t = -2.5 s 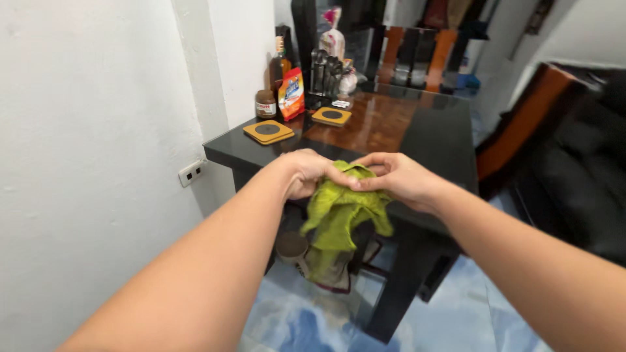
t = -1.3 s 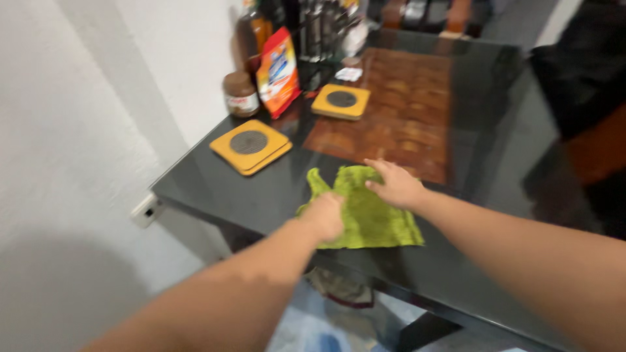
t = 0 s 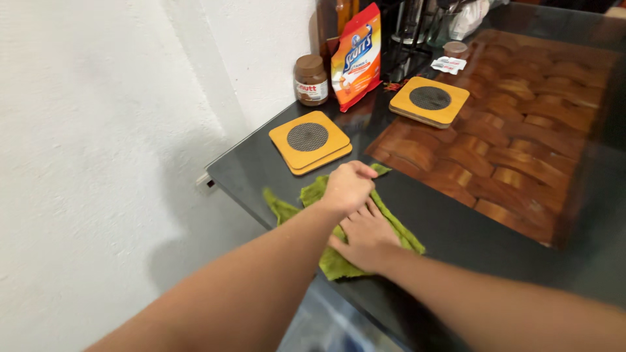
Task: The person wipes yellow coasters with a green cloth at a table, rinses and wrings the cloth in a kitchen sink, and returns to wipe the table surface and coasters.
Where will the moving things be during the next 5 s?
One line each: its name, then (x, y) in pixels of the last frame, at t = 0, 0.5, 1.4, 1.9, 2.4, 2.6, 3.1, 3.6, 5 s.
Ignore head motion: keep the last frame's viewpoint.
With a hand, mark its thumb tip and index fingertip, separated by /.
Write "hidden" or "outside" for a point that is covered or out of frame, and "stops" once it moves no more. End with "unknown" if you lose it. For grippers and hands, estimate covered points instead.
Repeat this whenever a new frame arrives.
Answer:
green cloth: (344, 227) (400, 144) (370, 167) (389, 146) (253, 187) (334, 160) (348, 188) (364, 111) (394, 115)
yellow square coaster with dark mesh circle: (308, 137) (308, 137) (317, 156) (297, 129) (277, 121) (283, 116) (311, 132) (350, 137) (376, 127)
yellow square coaster with dark mesh circle: (313, 146) (312, 150) (311, 157) (285, 130) (258, 120) (262, 115) (292, 130) (337, 137) (403, 147)
left hand: (367, 184)/(371, 176) (339, 142)/(344, 136) (312, 152)/(299, 134) (291, 113)/(292, 114) (264, 106)/(273, 108) (270, 102)/(278, 105) (301, 118)/(306, 119) (331, 111)/(350, 117) (359, 108)/(373, 104)
right hand: (327, 236)/(336, 200) (379, 143)/(396, 120) (346, 165)/(368, 146) (366, 140)/(385, 127) (240, 195)/(233, 173) (328, 169)/(326, 149) (341, 191)/(337, 172) (344, 122)/(349, 98) (361, 112)/(368, 93)

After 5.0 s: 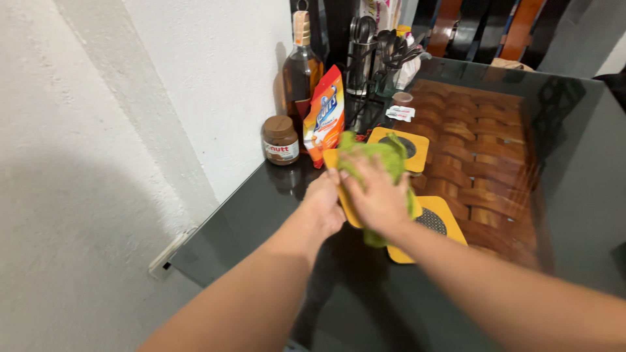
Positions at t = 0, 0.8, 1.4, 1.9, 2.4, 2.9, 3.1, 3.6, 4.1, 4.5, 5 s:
green cloth: (378, 176) (344, 198) (338, 192) (393, 187) (461, 189) (450, 231) (459, 219) (432, 162) (437, 168) (431, 161) (411, 167)
yellow square coaster with dark mesh circle: (362, 191) (323, 149) (322, 158) (334, 196) (299, 220) (291, 220) stops
yellow square coaster with dark mesh circle: (428, 228) (428, 228) (428, 228) (428, 228) (428, 228) (422, 226) (426, 216) (427, 187) (416, 173) (390, 176) (398, 175)
left hand: (336, 169)/(349, 163) (312, 110)/(345, 111) (316, 126)/(358, 134) (331, 178)/(309, 197) (273, 216)/(256, 213) (380, 210)/(382, 212) (383, 206)/(390, 203) (389, 173)/(391, 180) (374, 164)/(379, 168) (381, 127)/(384, 170) (387, 120)/(421, 154)
right hand: (344, 176)/(346, 155) (339, 141)/(329, 139) (337, 143)/(336, 135) (394, 148)/(366, 152) (489, 152)/(467, 160) (464, 200)/(449, 206) (484, 187)/(453, 194) (426, 159)/(434, 139) (437, 150)/(439, 157) (437, 133)/(409, 137) (422, 133)/(381, 145)

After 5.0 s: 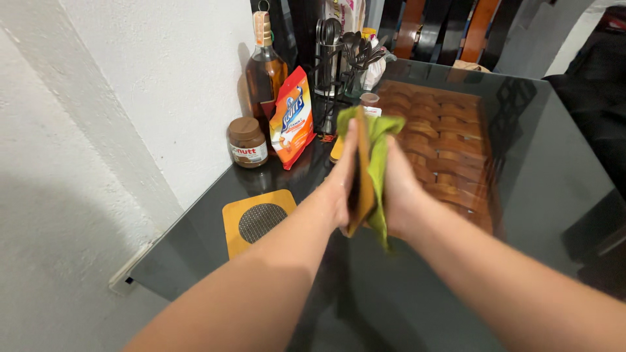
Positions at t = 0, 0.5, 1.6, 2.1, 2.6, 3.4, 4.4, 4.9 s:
green cloth: (378, 166) (360, 183) (390, 220) (391, 226) (391, 226) (391, 226) (373, 158) (361, 169)
yellow square coaster with dark mesh circle: (361, 174) (343, 186) (263, 222) stops
yellow square coaster with dark mesh circle: (338, 149) (338, 149) (338, 149) (358, 126) (360, 124) (343, 122) (363, 181) (339, 162)
left hand: (351, 121)/(388, 153) (328, 134)/(368, 166) (307, 185)/(296, 177) (335, 158)/(328, 150) (341, 154)/(339, 155) (334, 160)/(341, 151) (346, 148)/(375, 161) (333, 150)/(354, 157)
right hand: (386, 133)/(349, 146) (359, 151)/(327, 163) (391, 191)/(402, 185) (384, 163)/(390, 164) (385, 155)/(387, 159) (393, 181)/(399, 170) (361, 158)/(350, 148) (364, 180)/(353, 170)

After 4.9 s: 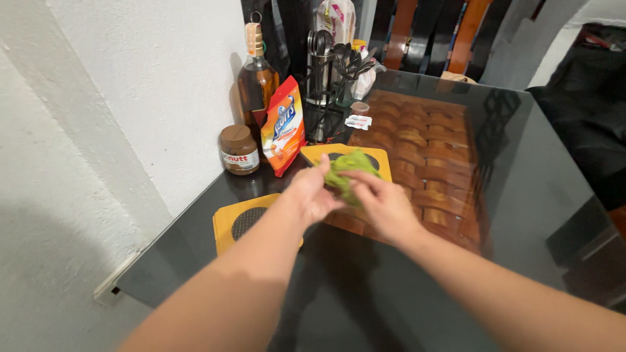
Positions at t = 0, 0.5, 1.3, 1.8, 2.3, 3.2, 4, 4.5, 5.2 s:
green cloth: (351, 173) (346, 170) (367, 151) (370, 182) (346, 197) (364, 223) (355, 203) (409, 205) (398, 205)
yellow square coaster with dark mesh circle: (328, 164) (342, 187) (358, 175) (350, 182) (336, 190) (350, 197) (249, 231) (243, 227) (243, 227)
yellow square coaster with dark mesh circle: (368, 162) (368, 162) (368, 162) (368, 162) (368, 162) (368, 162) (368, 162) (368, 162) (357, 155)
left hand: (323, 155)/(344, 162) (337, 144)/(357, 170) (333, 163)/(348, 166) (342, 134)/(359, 170) (322, 132)/(366, 161) (334, 134)/(369, 165) (274, 202)/(211, 209) (321, 178)/(318, 180) (338, 165)/(336, 170)
right hand: (353, 183)/(343, 174) (345, 175)/(344, 163) (361, 165)/(381, 148) (367, 134)/(340, 148) (344, 154)/(322, 171) (351, 157)/(331, 165) (374, 158)/(348, 161) (432, 161)/(411, 168) (406, 163)/(393, 174)

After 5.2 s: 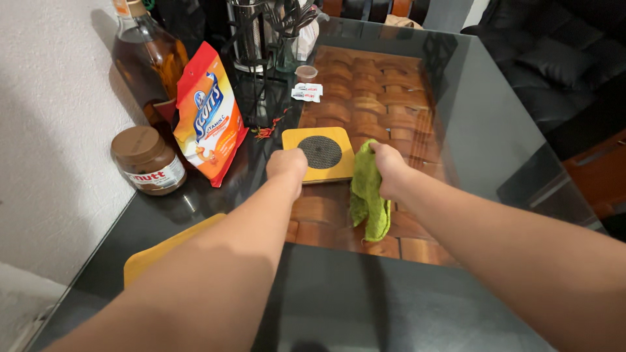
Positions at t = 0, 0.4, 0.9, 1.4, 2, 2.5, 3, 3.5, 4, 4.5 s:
green cloth: (369, 192) (370, 193) (393, 191) (369, 113) (355, 171) (400, 125) (393, 145) (358, 200) (351, 182) (343, 192)
yellow square coaster with dark mesh circle: (319, 153) (317, 155) (330, 174) (371, 197) (357, 216) (400, 222) (367, 271) (361, 317) (368, 311) (350, 336)
left hand: (294, 155)/(292, 159) (298, 155)/(299, 157) (308, 172)/(317, 156) (321, 138)/(351, 137) (299, 119)/(342, 133) (327, 147)/(343, 144) (286, 123)/(355, 147) (289, 131)/(355, 149) (302, 123)/(360, 147) (312, 138)/(365, 164)
right hand: (373, 143)/(359, 157) (377, 148)/(362, 159) (414, 145)/(387, 152) (356, 134)/(360, 117) (320, 152)/(318, 125) (387, 97)/(400, 108) (402, 102)/(380, 122) (339, 144)/(305, 148) (346, 127)/(315, 134) (344, 126)/(311, 135)

